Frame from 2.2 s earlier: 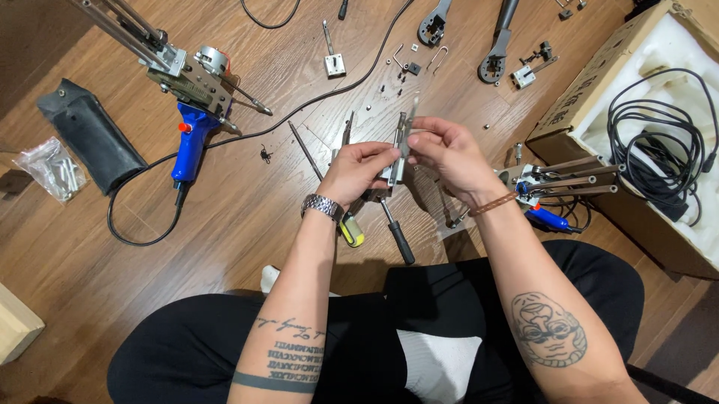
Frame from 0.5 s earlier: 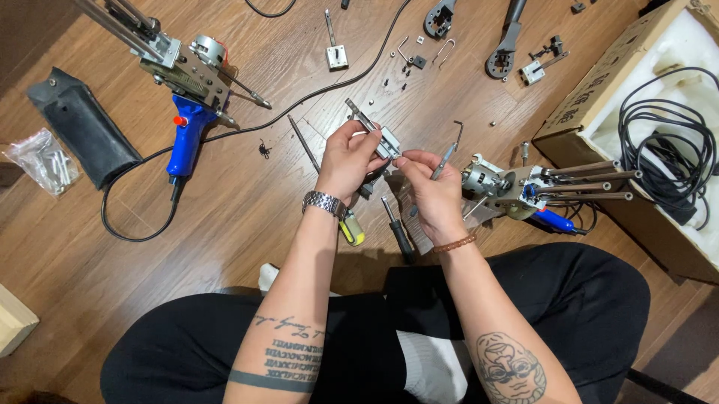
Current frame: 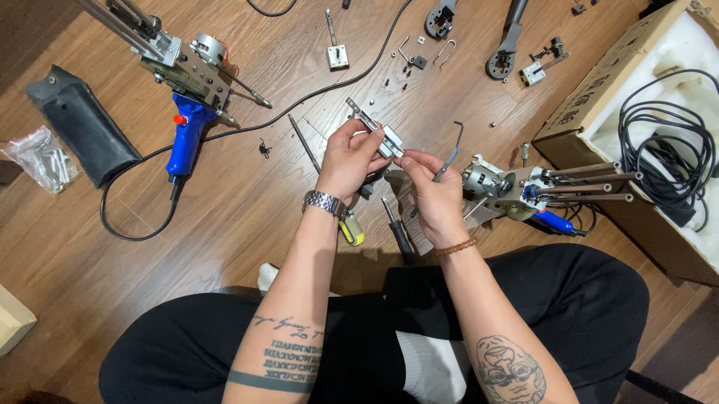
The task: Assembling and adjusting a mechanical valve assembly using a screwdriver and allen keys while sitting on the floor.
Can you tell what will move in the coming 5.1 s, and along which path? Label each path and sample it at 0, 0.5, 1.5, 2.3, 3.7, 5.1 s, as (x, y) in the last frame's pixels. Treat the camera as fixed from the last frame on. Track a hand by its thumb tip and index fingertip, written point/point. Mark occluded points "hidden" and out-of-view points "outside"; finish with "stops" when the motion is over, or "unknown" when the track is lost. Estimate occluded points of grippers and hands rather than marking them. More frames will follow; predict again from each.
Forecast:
silver metal block with shaft: (385, 140) (390, 141) (394, 148) (403, 158) stops
flat metal scissor blade: (442, 172) (445, 170) (447, 165) (412, 123) (404, 124) (402, 126)
left hand: (381, 132)/(381, 127) (384, 133)/(382, 128) (389, 141)/(388, 137) (395, 147)/(401, 142) (404, 151)/(404, 146) (403, 158)/(403, 150)
right hand: (402, 159)/(403, 151) (404, 158)/(406, 152) (451, 141)/(431, 137) (414, 108)/(410, 96) (406, 112)/(405, 97) (404, 114)/(403, 99)

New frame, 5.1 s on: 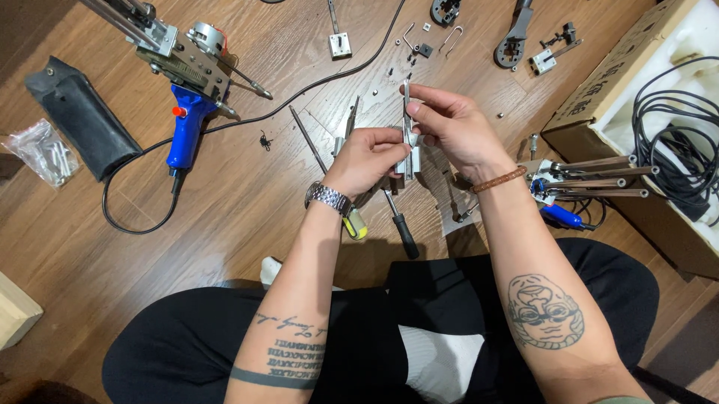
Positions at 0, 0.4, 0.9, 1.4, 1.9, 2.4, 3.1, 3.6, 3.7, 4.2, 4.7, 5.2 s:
silver metal block with shaft: (408, 157) (406, 158) (403, 156) (396, 146) (390, 140) (391, 141) (392, 141) (391, 141) (390, 140) (383, 132) stops
flat metal scissor blade: (407, 118) (406, 119) (401, 118) (387, 109) (376, 105) (380, 109) (380, 109) (378, 109) (375, 107) (364, 98) stops
black-handled screwdriver: (401, 224) (401, 224) (401, 224) (401, 224) (401, 224) (401, 224) (401, 224) (401, 224) (401, 224) (416, 197) (429, 171) (422, 163)
left hand: (408, 151)/(407, 143) (404, 154)/(407, 145) (401, 150)/(407, 135) (388, 139)/(390, 123) (384, 136)/(382, 124) (385, 138)/(383, 127) (385, 137)/(381, 125) (387, 135)/(382, 122) (385, 136)/(382, 122) (378, 130)/(373, 117) (372, 127)/(366, 111) (378, 126)/(372, 109)
right hand: (409, 105)/(408, 89) (407, 107)/(406, 91) (430, 112)/(428, 101) (446, 170)/(446, 174) (406, 167)/(403, 161) (402, 168)/(398, 167) (400, 173)/(395, 168) (403, 171)/(397, 161) (411, 172)/(409, 160) (411, 219)/(421, 206) (438, 179)/(425, 160) (430, 173)/(419, 156)

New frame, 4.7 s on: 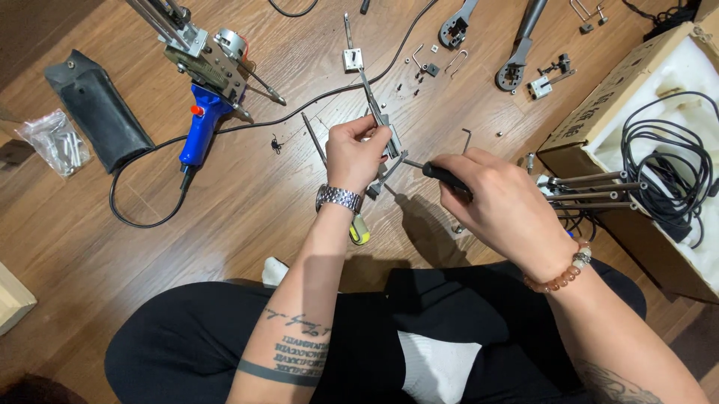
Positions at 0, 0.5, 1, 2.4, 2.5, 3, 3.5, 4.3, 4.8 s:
black-handled screwdriver: (438, 173) (432, 166) (430, 166) (423, 165) (422, 165) (423, 168) (424, 166) (429, 168) (430, 167)
left hand: (381, 134)/(376, 120) (388, 134)/(383, 117) (389, 134)/(383, 118) (388, 133)/(393, 140) (389, 131)/(393, 139) (388, 132)/(391, 141) (389, 132)/(395, 140) (390, 134)/(386, 117) (391, 136)/(388, 118)
right hand: (446, 182)/(434, 164) (438, 177)/(428, 161) (440, 183)/(428, 163) (421, 174)/(455, 180) (419, 173)/(453, 179) (422, 181)/(440, 171) (421, 178)/(440, 170) (434, 185)/(439, 164) (433, 174)/(449, 171)

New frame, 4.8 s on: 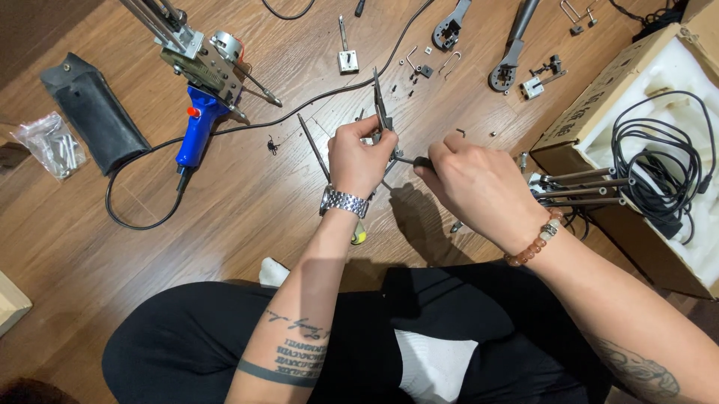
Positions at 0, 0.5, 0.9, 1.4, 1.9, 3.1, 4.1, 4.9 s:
right hand: (428, 172)/(444, 169) (428, 184)/(438, 162) (432, 187)/(438, 160) (431, 172)/(444, 167) (436, 183)/(435, 159) (434, 181)/(440, 155) (432, 183)/(438, 157) (434, 179)/(441, 165)

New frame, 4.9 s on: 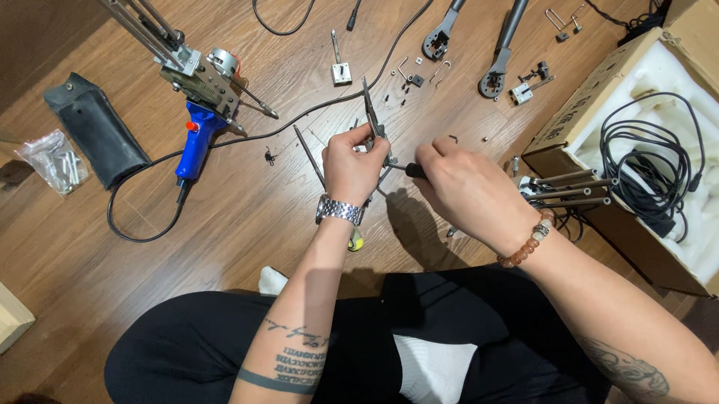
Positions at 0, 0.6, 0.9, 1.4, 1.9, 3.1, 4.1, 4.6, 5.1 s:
flat metal scissor blade: (371, 113) (370, 113) (371, 114) (355, 120) (356, 118) (365, 121) (356, 115) (363, 118) (365, 117)
black-handled screwdriver: (417, 171) (413, 171) (413, 171) (442, 160) (435, 161) (414, 172) (411, 174) (404, 175) (404, 180)
left hand: (378, 146)/(372, 127) (377, 143)/(371, 125) (378, 145)/(374, 126) (380, 124)/(371, 119) (388, 124)/(385, 114) (382, 131)/(386, 120) (379, 131)/(381, 127) (377, 136)/(382, 132) (375, 135)/(380, 133)
right hand: (423, 183)/(429, 170) (422, 187)/(428, 176) (418, 183)/(426, 184) (444, 172)/(443, 156) (436, 176)/(435, 158) (417, 167)/(406, 175) (420, 186)/(409, 170) (417, 191)/(404, 173) (404, 193)/(399, 173)

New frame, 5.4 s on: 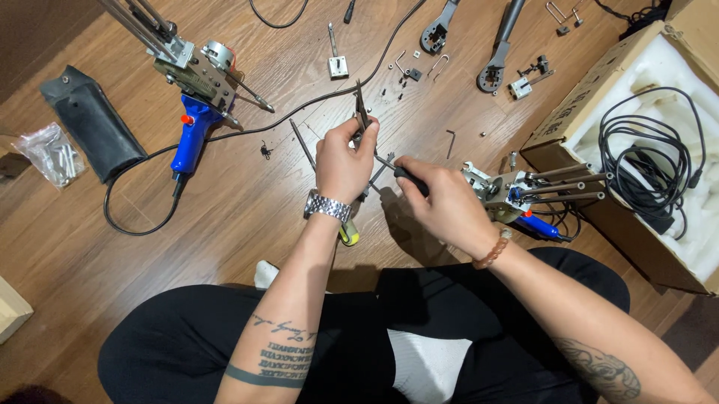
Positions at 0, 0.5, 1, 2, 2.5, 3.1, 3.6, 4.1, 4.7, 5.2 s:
silver metal block with shaft: (364, 127) (361, 123) (366, 113) (354, 154) (360, 157) stops
flat metal scissor blade: (362, 109) (363, 108) (368, 103) (361, 117) (371, 118) (374, 117) (375, 122) (378, 127) stops
black-handled screwdriver: (404, 174) (419, 174) (418, 176) (404, 187) (395, 187) (392, 187) (392, 191) (396, 195) stops
left hand: (372, 128)/(376, 126) (367, 133)/(369, 145) (366, 119)/(371, 127) (354, 97)/(375, 129) (361, 100)/(380, 139) (363, 104)/(379, 139) (347, 106)/(379, 144) (335, 108)/(382, 149) stops
right hand: (403, 184)/(396, 162) (425, 180)/(412, 166) (425, 187)/(414, 164) (407, 199)/(399, 177) (399, 201)/(391, 185) (404, 199)/(393, 185) (402, 207)/(384, 188) (393, 201)/(380, 187) (393, 199)/(381, 183) (390, 193)/(377, 181)

